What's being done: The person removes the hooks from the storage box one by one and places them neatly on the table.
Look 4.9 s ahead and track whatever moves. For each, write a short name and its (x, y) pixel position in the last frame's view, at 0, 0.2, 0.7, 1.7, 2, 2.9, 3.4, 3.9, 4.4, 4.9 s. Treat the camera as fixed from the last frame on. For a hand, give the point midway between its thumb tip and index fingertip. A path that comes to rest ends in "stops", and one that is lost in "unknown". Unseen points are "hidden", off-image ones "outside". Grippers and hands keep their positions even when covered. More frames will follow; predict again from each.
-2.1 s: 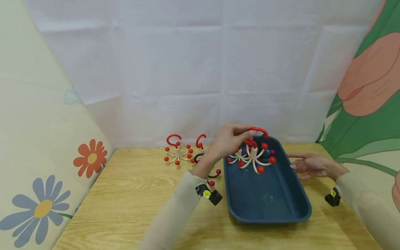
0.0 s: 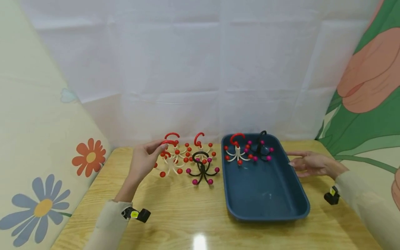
cream multi-prong hook with red hanger and red balls: (170, 161) (171, 162) (174, 168) stops
left hand: (156, 142) (157, 145) (159, 151) (158, 153) (159, 151) (180, 135) (199, 130) (214, 128) (224, 130) (225, 132)

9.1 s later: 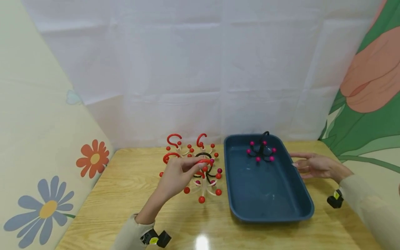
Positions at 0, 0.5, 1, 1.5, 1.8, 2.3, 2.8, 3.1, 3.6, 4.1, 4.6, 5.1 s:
cream multi-prong hook with red hanger and red balls: (204, 183) (205, 191) (204, 194) (205, 195) (206, 196) (205, 195) (201, 192) stops
left hand: (194, 162) (195, 172) (193, 175) (193, 177) (192, 177) (192, 176) (196, 172) (200, 166) (209, 156) (223, 145) (238, 133) (251, 131)

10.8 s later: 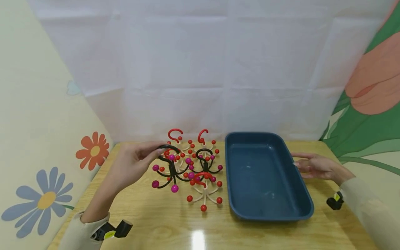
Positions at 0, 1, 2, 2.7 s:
black multi-prong hook with magenta balls: (172, 170) (168, 183) (170, 190) (171, 190)
left hand: (155, 148) (151, 164) (155, 172) (154, 171)

